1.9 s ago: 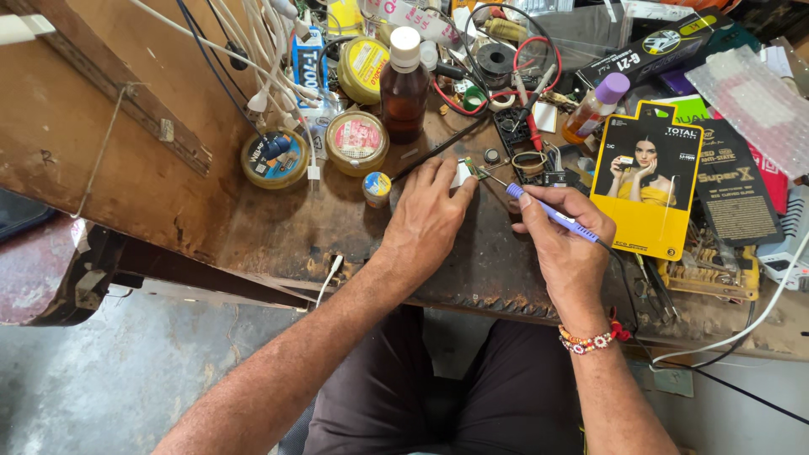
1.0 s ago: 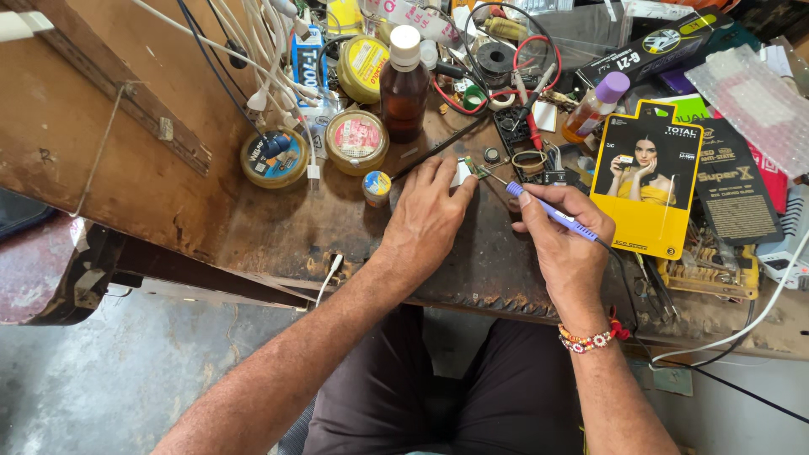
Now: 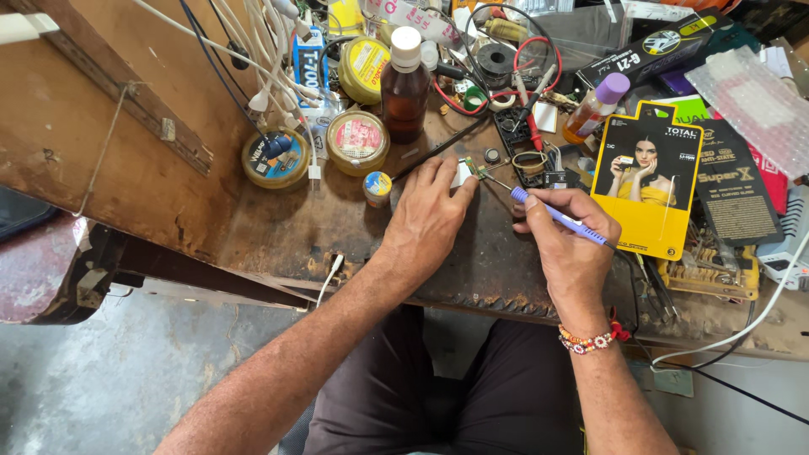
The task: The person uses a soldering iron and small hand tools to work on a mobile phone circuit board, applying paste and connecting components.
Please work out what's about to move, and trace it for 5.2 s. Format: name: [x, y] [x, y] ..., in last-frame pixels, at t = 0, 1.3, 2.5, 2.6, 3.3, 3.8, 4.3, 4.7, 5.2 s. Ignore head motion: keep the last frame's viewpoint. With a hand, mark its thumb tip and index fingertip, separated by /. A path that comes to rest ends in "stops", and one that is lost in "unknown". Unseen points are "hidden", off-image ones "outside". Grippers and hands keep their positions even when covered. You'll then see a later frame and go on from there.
purple soldering iron: [552, 214] [556, 213] outside outside outside outside outside stops
left hand: [451, 205]/[469, 172] [449, 207]/[469, 172] [760, 228]/outside outside outside [802, 284]/outside [747, 227]/outside [673, 156]/[709, 86] [468, 176]/[477, 133]
right hand: [531, 200]/[530, 194] [535, 200]/[534, 194] outside outside outside outside outside [772, 141]/outside [515, 165]/[512, 147]

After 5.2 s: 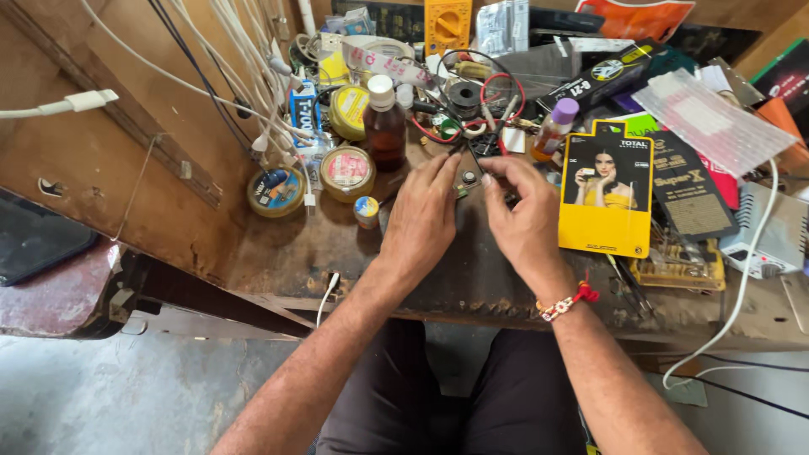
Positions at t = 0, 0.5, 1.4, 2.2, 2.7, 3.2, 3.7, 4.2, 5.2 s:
phone circuit board with screen: [458, 191] [453, 195] [444, 204] [444, 198] [458, 193] [458, 194] [451, 195] [452, 202] [449, 191]
left hand: [449, 192]/[454, 154] [439, 207]/[442, 161] [435, 219]/[433, 172] [443, 210]/[429, 151] [447, 214]/[437, 162] [452, 219]/[445, 181] [451, 227]/[442, 188] [445, 218]/[446, 185] [434, 224]/[437, 191]
right hand: [488, 179]/[484, 164] [477, 189]/[474, 178] [483, 187]/[482, 180] [482, 188]/[480, 180] [492, 184]/[490, 176] [489, 186]/[487, 177] [483, 190]/[479, 182] [459, 200]/[455, 175] [479, 205]/[477, 196]

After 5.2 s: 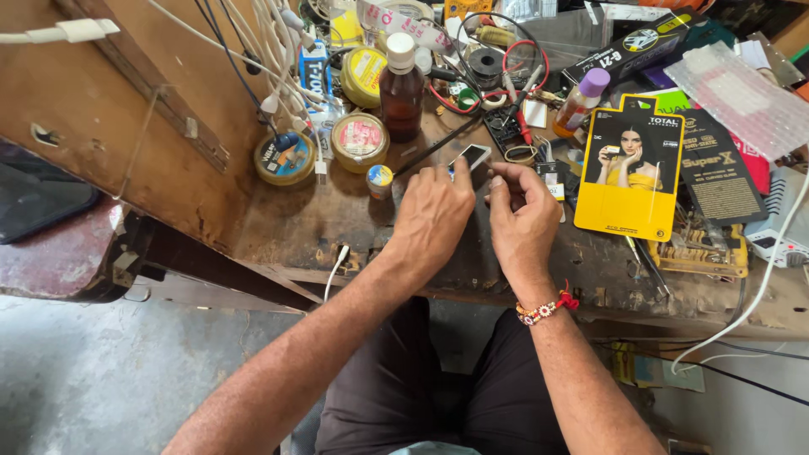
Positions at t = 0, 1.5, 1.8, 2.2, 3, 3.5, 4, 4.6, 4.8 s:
phone circuit board with screen: [466, 162] [472, 166] [469, 168] [469, 166] [474, 154] hidden hidden [487, 152] [487, 152]
small cleaning brush: hidden hidden hidden hidden hidden hidden hidden [586, 37] [607, 20]
left hand: [448, 196]/[453, 162] [435, 183]/[453, 155] [430, 177]/[442, 158] [457, 200]/[452, 164] [458, 185]/[454, 148] [493, 153]/[501, 126] [559, 96]/[563, 88] [580, 20]/[588, 18] outside
right hand: [497, 178]/[495, 168] [495, 177]/[493, 170] [492, 180]/[492, 172] [490, 181]/[489, 173] [585, 138]/[584, 130] [576, 146]/[576, 136] [593, 157]/[604, 142] [590, 158]/[598, 146] [593, 160]/[597, 147]

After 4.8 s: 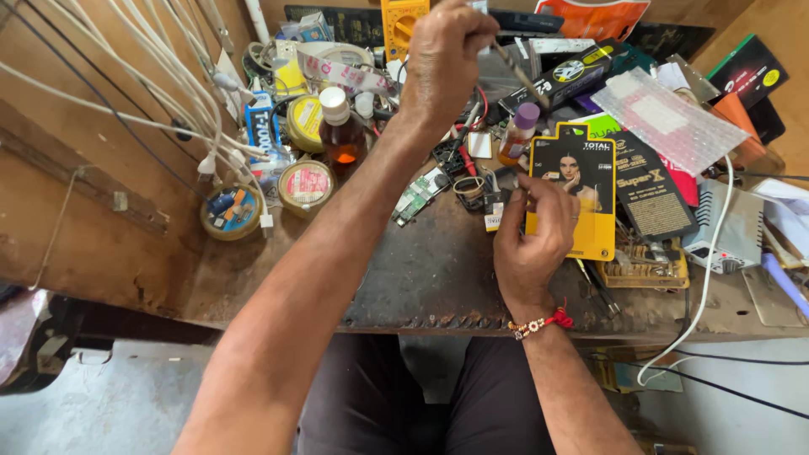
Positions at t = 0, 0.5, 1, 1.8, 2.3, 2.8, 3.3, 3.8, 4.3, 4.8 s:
phone circuit board with screen: [420, 196] [419, 194] [418, 193] [423, 189] [420, 214] [423, 222] [415, 209] stops
small cleaning brush: [513, 66] [459, 194] [469, 213] [469, 215] [488, 209] [466, 197] [458, 201] [443, 207] [435, 196] [443, 203]
left hand: [491, 30]/[493, 19] [427, 185]/[440, 175] [402, 218]/[402, 187] [417, 192]/[404, 180] [424, 216]/[415, 208] [430, 235]/[417, 208] [420, 219]/[406, 194] [418, 218]/[410, 201] stops
right hand: [521, 194]/[522, 182] [476, 213]/[480, 190] [477, 230]/[478, 224] [473, 231]/[475, 234] [456, 223]/[458, 223] [441, 207]/[442, 206] [472, 217]/[470, 208] [456, 223]/[449, 200] [451, 211]/[433, 193] [450, 208]/[436, 186]

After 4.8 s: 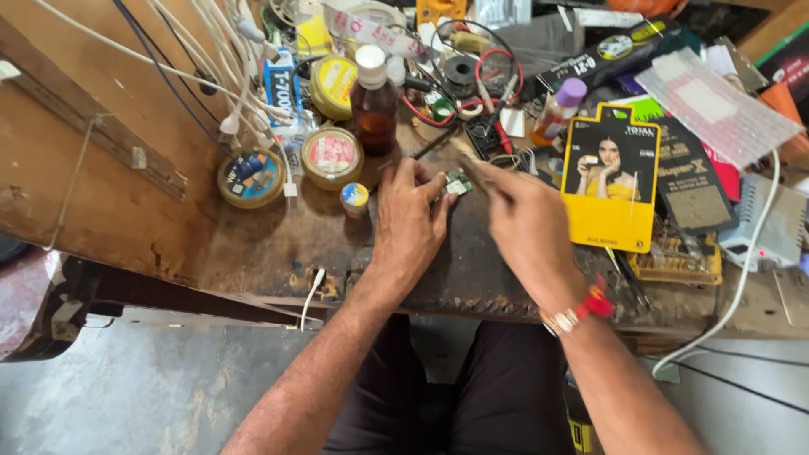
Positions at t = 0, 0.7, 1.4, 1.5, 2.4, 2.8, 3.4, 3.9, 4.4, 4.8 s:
small cleaning brush: [485, 182] [473, 169] [473, 171] [477, 174] [474, 180] [474, 176] [481, 181] [474, 172] [483, 186] [479, 182]
right hand: [492, 188]/[479, 163] [485, 186]/[473, 168] [486, 184]/[471, 166] [494, 192]/[480, 169] [486, 208]/[475, 180] [486, 200]/[475, 177] [495, 206]/[483, 185] [488, 191]/[476, 171] [497, 211]/[485, 190] [492, 202]/[481, 184]

